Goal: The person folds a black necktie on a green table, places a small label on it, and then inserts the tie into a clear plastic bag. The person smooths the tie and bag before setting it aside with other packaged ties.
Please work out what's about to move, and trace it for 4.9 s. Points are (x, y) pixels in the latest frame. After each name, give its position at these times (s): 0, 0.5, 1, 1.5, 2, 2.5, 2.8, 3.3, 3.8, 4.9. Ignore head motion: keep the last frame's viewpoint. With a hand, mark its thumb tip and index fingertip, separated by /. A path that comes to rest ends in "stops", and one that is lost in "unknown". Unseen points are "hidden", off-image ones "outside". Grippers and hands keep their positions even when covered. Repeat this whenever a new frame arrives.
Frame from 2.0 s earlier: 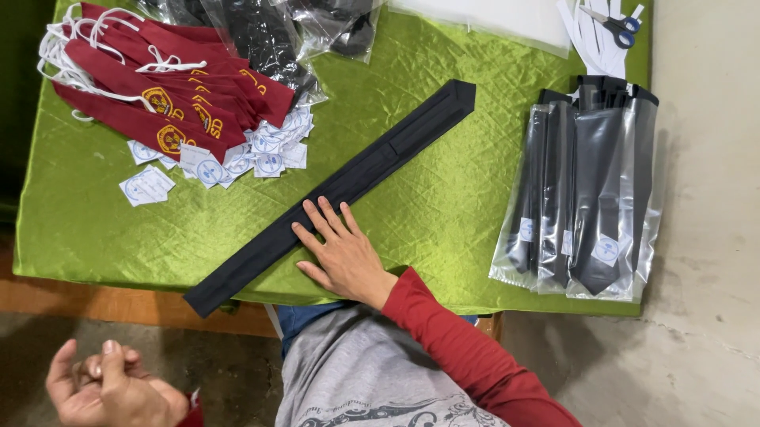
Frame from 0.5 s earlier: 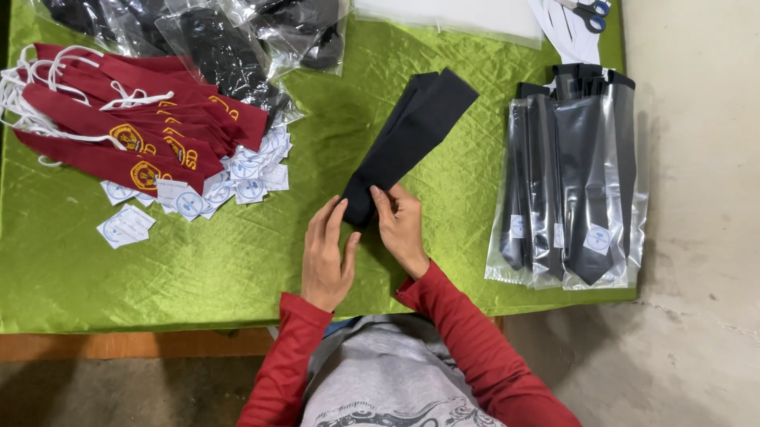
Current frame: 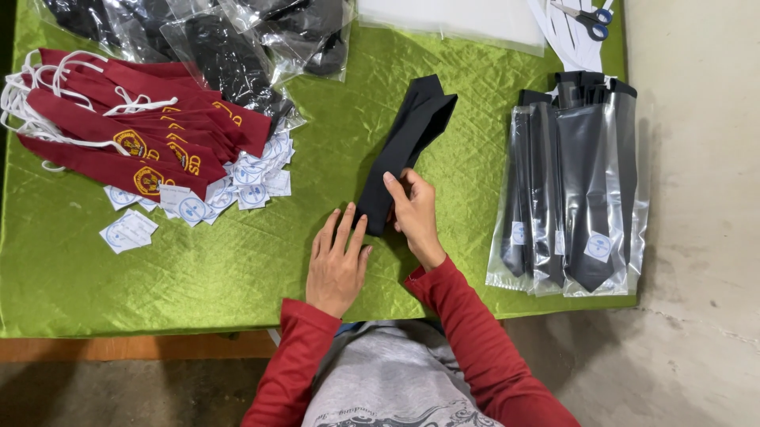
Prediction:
left hand: (369, 244)/(365, 216) (366, 247)/(377, 224) (362, 249)/(379, 228) (357, 260)/(387, 234) (403, 254)/(406, 225) (368, 178)/(364, 144) (373, 183)/(371, 145) (383, 190)/(381, 155) (404, 203)/(404, 167) (398, 247)/(383, 209)
right hand: (390, 177)/(386, 182) (415, 163)/(410, 153) (416, 162)/(416, 147) (417, 159)/(425, 143) (399, 143)/(402, 113) (436, 164)/(434, 135) (446, 166)/(433, 132) (458, 131)/(449, 103) (434, 113)/(439, 83) (404, 99)/(418, 77)

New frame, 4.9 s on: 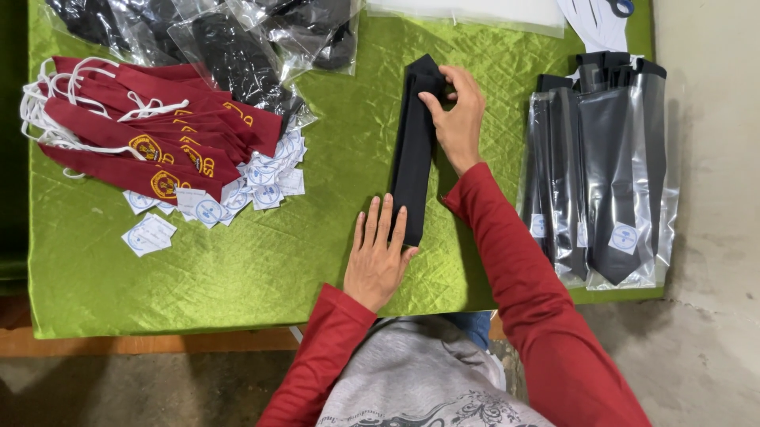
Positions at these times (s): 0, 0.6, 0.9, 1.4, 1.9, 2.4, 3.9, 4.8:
black necktie: (416, 152) (414, 149) (413, 146) (407, 144) (407, 140) (412, 142) (404, 140) (412, 136)
left hand: (419, 246)/(403, 208) (412, 248)/(416, 218) (410, 248)/(417, 219) (411, 247)/(412, 223) (414, 250)/(417, 221) (416, 257)/(418, 225) (431, 269)/(414, 221) (404, 253)/(406, 227)
right hand: (422, 92)/(437, 69) (419, 76)/(432, 79) (421, 65)/(432, 73) (415, 77)/(420, 71) (400, 169)/(394, 145) (393, 238)/(389, 192) (393, 108)/(394, 71) (396, 228)/(386, 199)

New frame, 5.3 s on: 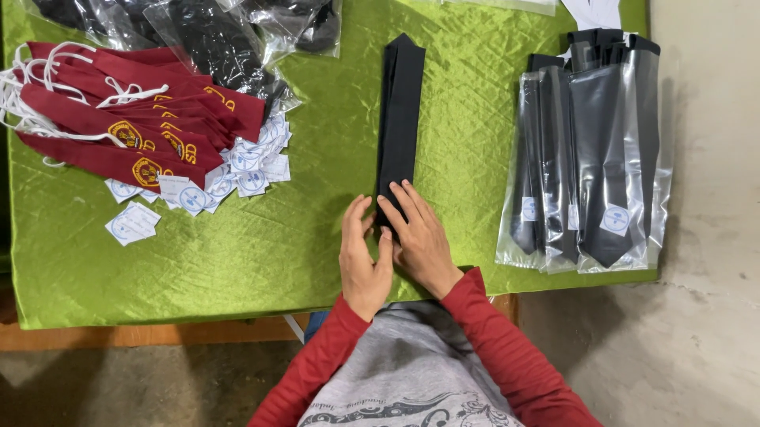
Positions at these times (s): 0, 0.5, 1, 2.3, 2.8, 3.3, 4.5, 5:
black necktie: (399, 130) (398, 137) (424, 163) (414, 150) (414, 157) stops
left hand: (386, 232)/(369, 195) (381, 224)/(379, 204) (405, 213)/(389, 179) (381, 165)/(390, 128) (416, 257)/(427, 235) (417, 261)/(427, 238) (403, 266)/(419, 245) (414, 262)/(424, 240)
right hand: (385, 227)/(379, 198) (415, 214)/(419, 202) (423, 249)/(420, 235) (429, 162)/(434, 135) (410, 261)/(404, 211) (389, 186)/(391, 145) (388, 252)/(388, 216) (389, 193)/(393, 153)

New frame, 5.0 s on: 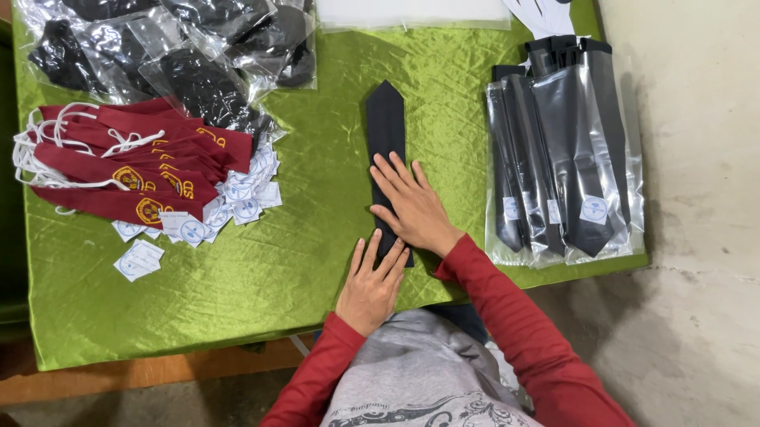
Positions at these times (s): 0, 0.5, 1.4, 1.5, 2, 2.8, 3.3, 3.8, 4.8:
small white label with blue logo: (192, 231) (192, 231) (192, 231) (192, 231) (192, 231) (192, 231) (180, 218) (174, 215) (377, 222)
left hand: (401, 273)/(409, 250) (401, 274)/(408, 250) (399, 272)/(406, 252) (399, 272)/(407, 253) (398, 278)/(405, 263) (214, 225)/(208, 213) (188, 219)/(160, 207) (183, 213)/(157, 205) (371, 221)/(369, 208)
right hand: (370, 209)/(370, 170) (365, 145)/(362, 115) (385, 259)/(379, 225) (387, 263)/(381, 231) (390, 256)/(383, 229) (434, 215)/(421, 211) (427, 216)/(415, 212) (429, 215)/(417, 211) (385, 230)/(385, 231)

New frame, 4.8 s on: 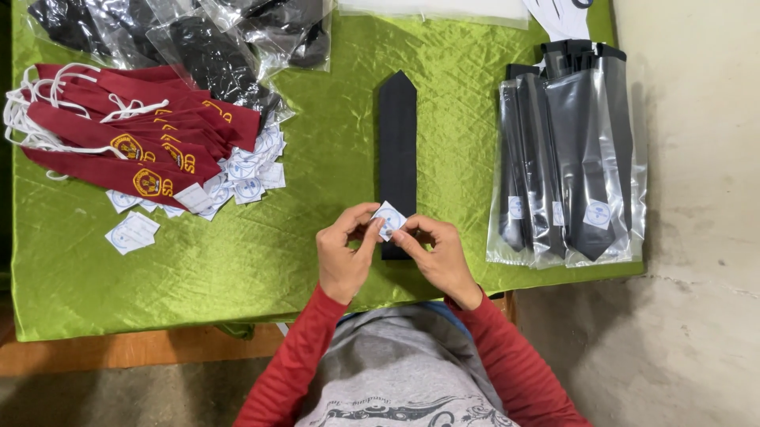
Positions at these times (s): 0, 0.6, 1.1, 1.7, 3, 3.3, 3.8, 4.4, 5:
small white label with blue logo: (388, 221) (404, 124) (393, 122) (392, 124) (403, 117) (402, 118) (404, 128) stops
clear plastic bag: (432, 8) (432, 8) (432, 8) (432, 8) (432, 8) (432, 8) (432, 8) outside outside
left hand: (380, 220)/(380, 206) (342, 165)/(346, 160) (341, 166)/(346, 162) (339, 168)/(345, 163) (350, 123)/(383, 111) (349, 131)/(392, 113) (341, 106)/(357, 87) (263, 77)/(268, 56) (298, 85)/(296, 52)
right hand: (393, 230)/(393, 231) (415, 128)/(416, 133) (408, 120)/(412, 127) (444, 138)/(454, 154) (439, 118)/(430, 114) (432, 125)/(424, 119) (455, 98)/(447, 101) (424, 20)/outside outside

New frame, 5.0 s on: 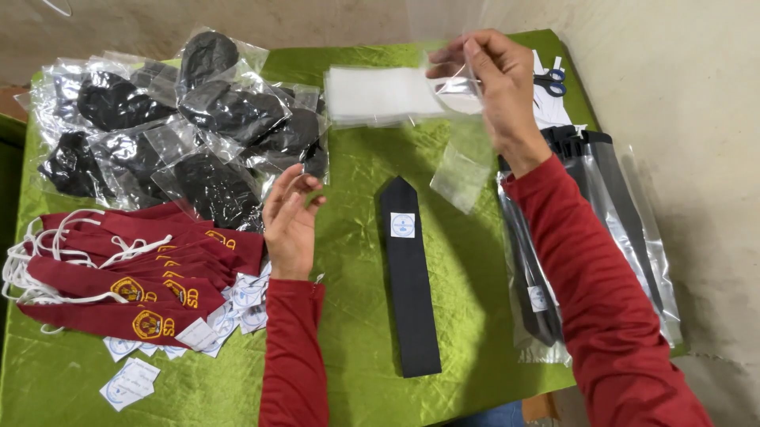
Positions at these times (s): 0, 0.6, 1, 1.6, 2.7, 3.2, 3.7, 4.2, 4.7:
clear plastic bag: (461, 95) (402, 128) (403, 145) (397, 126) (377, 134) (370, 128) (371, 118) (372, 120) (379, 113)
left hand: (302, 198)/(298, 169) (381, 201)/(376, 174) (383, 198)/(372, 166) (384, 198)/(358, 156) (369, 186)/(359, 172) (382, 191)/(362, 171) (385, 203)/(394, 188) (378, 204)/(376, 175) (379, 200)/(370, 171)
right hand: (463, 49)/(449, 53) (440, 101)/(414, 99) (408, 171)/(413, 141) (411, 126)/(427, 72) (394, 203)/(397, 190) (406, 181)/(411, 190) (410, 162)/(418, 172) (407, 172)/(412, 176) (408, 181)/(410, 178)

